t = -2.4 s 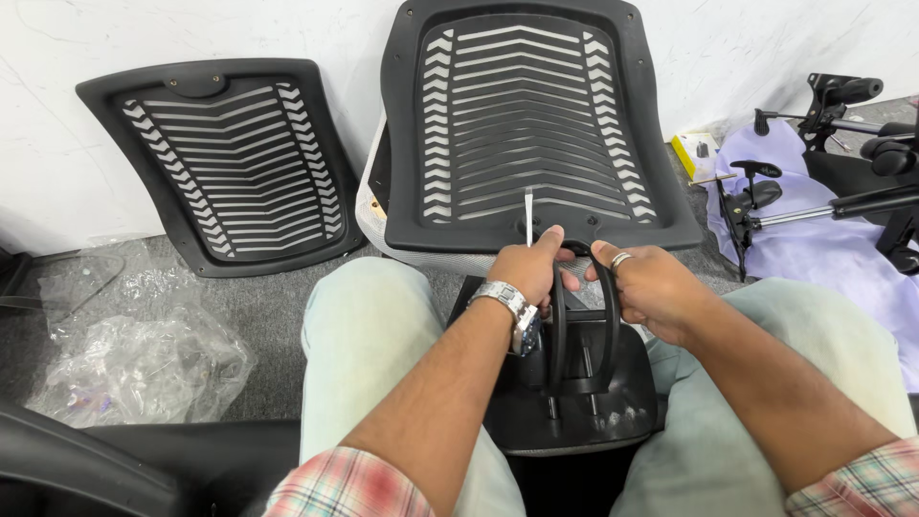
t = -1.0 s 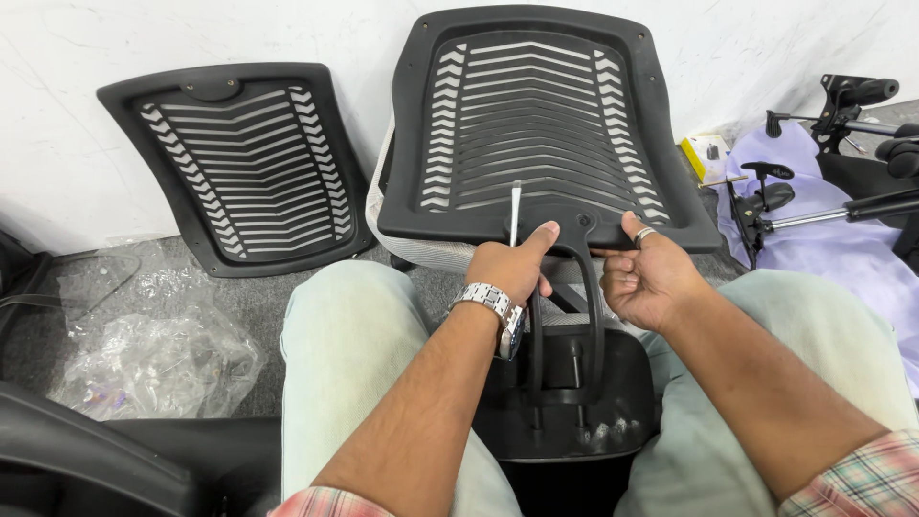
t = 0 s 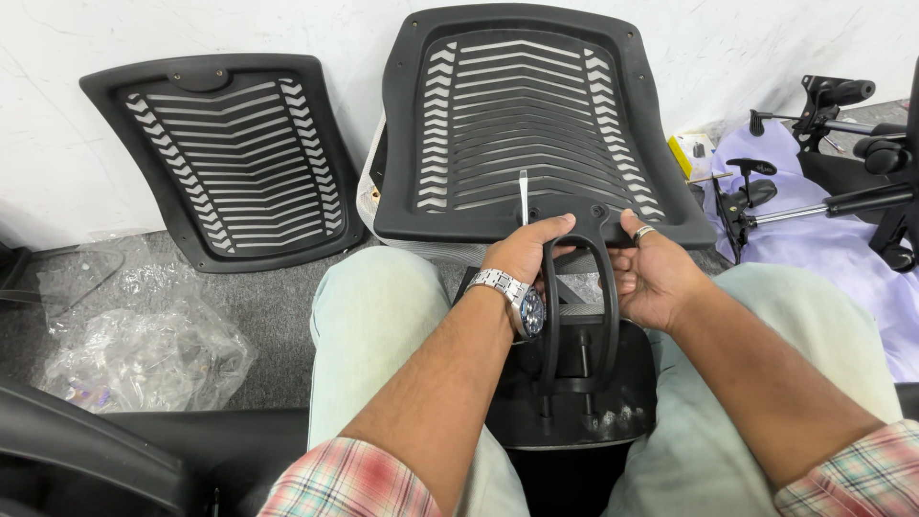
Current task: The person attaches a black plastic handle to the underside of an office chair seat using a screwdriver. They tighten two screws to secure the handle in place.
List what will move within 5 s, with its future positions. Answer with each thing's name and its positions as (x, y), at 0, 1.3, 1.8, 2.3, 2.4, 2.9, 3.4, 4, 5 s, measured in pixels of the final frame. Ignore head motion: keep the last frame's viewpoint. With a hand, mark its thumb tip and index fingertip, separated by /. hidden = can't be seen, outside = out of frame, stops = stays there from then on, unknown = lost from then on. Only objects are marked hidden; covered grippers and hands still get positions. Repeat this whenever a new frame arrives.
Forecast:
right hand: (627, 211)/(610, 249) (595, 200)/(591, 191) (598, 211)/(590, 176) (597, 215)/(607, 211) (595, 214)/(607, 209) (595, 212)/(605, 211) (599, 212)/(608, 211) (599, 205)/(609, 196) (599, 205)/(610, 204)

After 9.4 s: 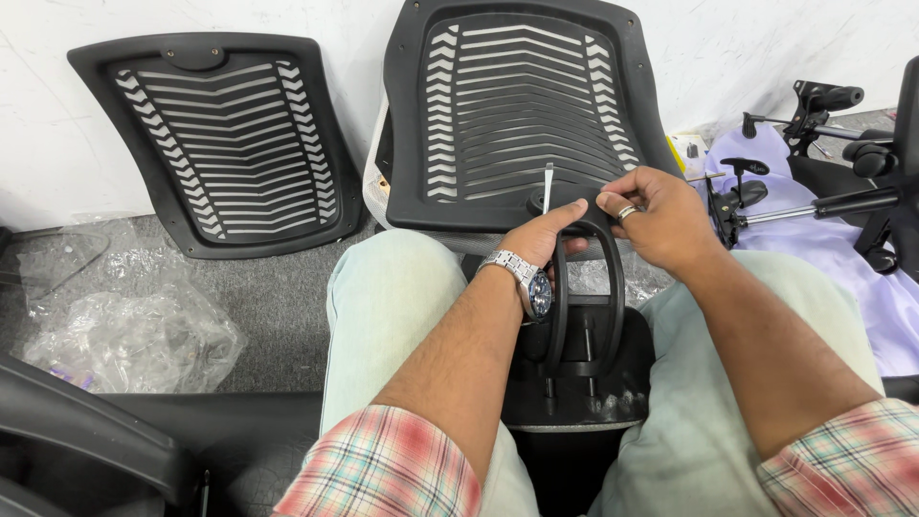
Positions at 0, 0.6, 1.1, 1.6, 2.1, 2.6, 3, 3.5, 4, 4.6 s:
black plastic handle bracket with headrest pad: (584, 333) (585, 332) (585, 331) (584, 331) (584, 331) (585, 324) (608, 339) stops
flathead screwdriver with black handle: (546, 204) (547, 204) (548, 203) (547, 202) (546, 196) (529, 213) (638, 215) (865, 435) outside outside
left hand: (584, 200)/(583, 225) (587, 199)/(584, 223) (587, 197)/(586, 219) (586, 199)/(585, 222) (572, 184)/(583, 217) (582, 212)/(540, 243) (672, 243)/(625, 247) outside outside outside
right hand: (601, 199)/(603, 198) (604, 198)/(605, 197) (606, 198)/(599, 190) (606, 200)/(599, 193) (636, 170)/(611, 182) (663, 187)/(641, 194) (736, 213)/(708, 216) outside/(901, 346) outside outside

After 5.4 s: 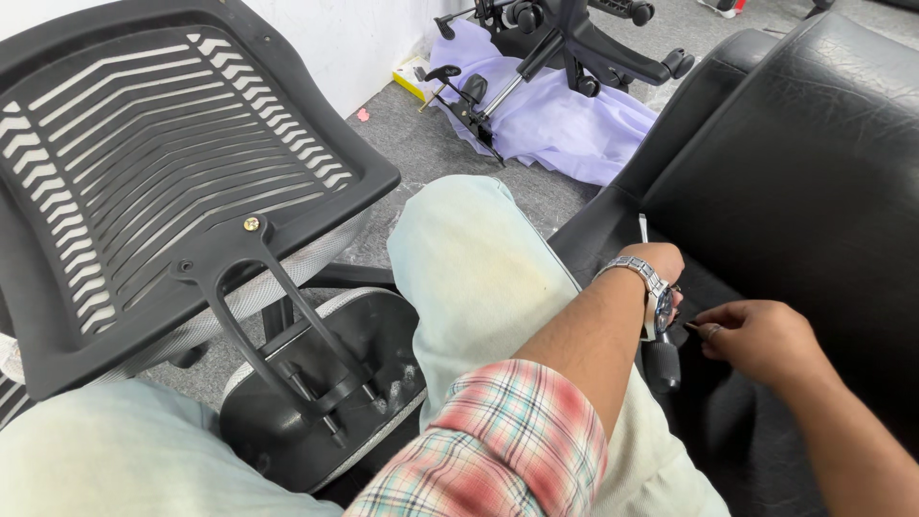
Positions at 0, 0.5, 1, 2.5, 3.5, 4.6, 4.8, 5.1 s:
black slatted chair panel: (165, 172) (165, 172) (165, 172) (165, 172) (139, 164) (132, 166) (132, 163) (125, 157)
black plastic handle bracket with headrest pad: (304, 366) (304, 366) (304, 366) (304, 366) (304, 366) (266, 365) (264, 366) (273, 358)
flathead screwdriver with black handle: (656, 333) (664, 327) (639, 305) (330, 303) (286, 324) (300, 314) (305, 312) (308, 311)
brass screw: (692, 326) (709, 272) hidden (322, 218) (229, 227) hidden hidden hidden
left hand: (669, 264)/(673, 280) (698, 259)/(699, 276) (686, 215)/(676, 232) (288, 202)/(294, 238) (195, 256)/(230, 266) (226, 235)/(267, 240) (229, 232)/(269, 245) (232, 227)/(274, 245)
right hand: (707, 331)/(704, 326) (735, 274)/(714, 276) (692, 233)/(679, 226) (325, 218)/(321, 209) (235, 223)/(236, 219) (226, 221)/(237, 212) (224, 219)/(233, 213) (227, 211)/(241, 203)

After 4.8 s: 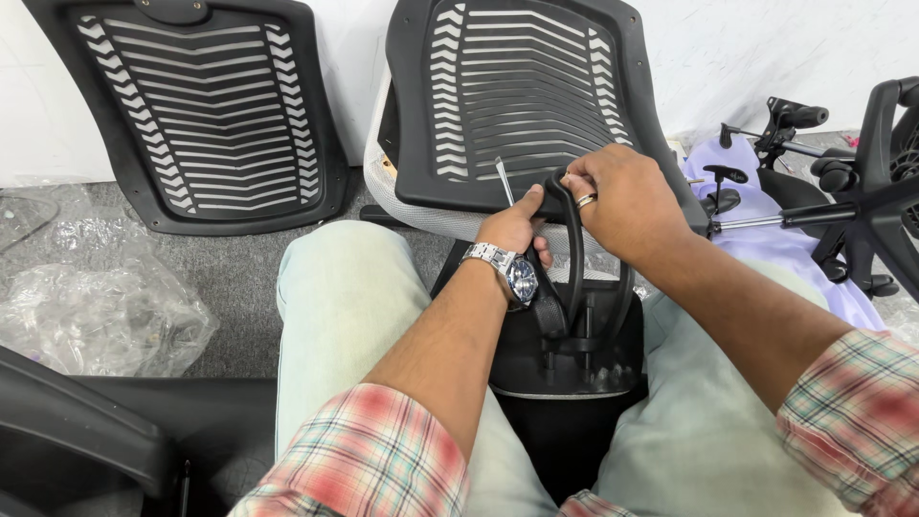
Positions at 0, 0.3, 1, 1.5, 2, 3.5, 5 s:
black plastic handle bracket with headrest pad: (595, 312) (599, 310) (604, 312) (605, 308) (606, 318) (610, 298) (608, 307)
flathead screwdriver with black handle: (540, 280) (547, 282) (553, 291) (556, 303) (559, 301) (561, 279) (568, 297)
left hand: (539, 185)/(550, 212) (549, 184)/(557, 215) (548, 181)/(561, 211) (577, 200)/(596, 223) (573, 209)/(595, 228) (554, 175)/(583, 205) (556, 186)/(579, 213)
right hand: (569, 177)/(574, 176) (572, 173)/(581, 173) (573, 182)/(582, 184) (577, 172)/(589, 179) (568, 187)/(574, 189) (586, 152)/(591, 156) (575, 166)/(596, 173)

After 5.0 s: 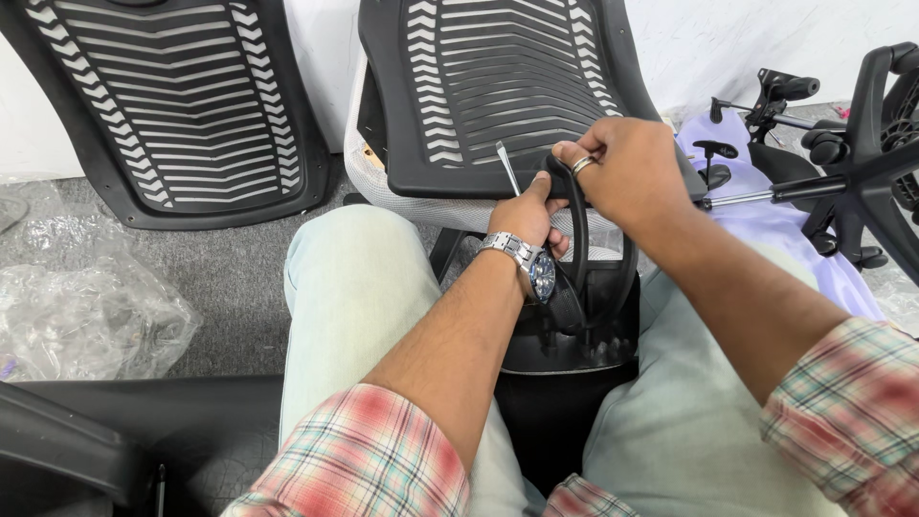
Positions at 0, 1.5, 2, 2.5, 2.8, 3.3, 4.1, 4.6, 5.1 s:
left hand: (542, 170)/(567, 198) (535, 166)/(559, 194) (577, 172)/(566, 202) (577, 170)/(558, 209) (578, 173)/(564, 205) (581, 170)/(568, 201) (574, 170)/(559, 198) stops
right hand: (561, 149)/(582, 156) (577, 211)/(605, 198) (560, 213)/(590, 207) (575, 160)/(571, 150) (574, 159)/(572, 164) (570, 154)/(578, 167) (561, 157)/(570, 169) (570, 149)/(577, 162) (565, 164)/(576, 160)

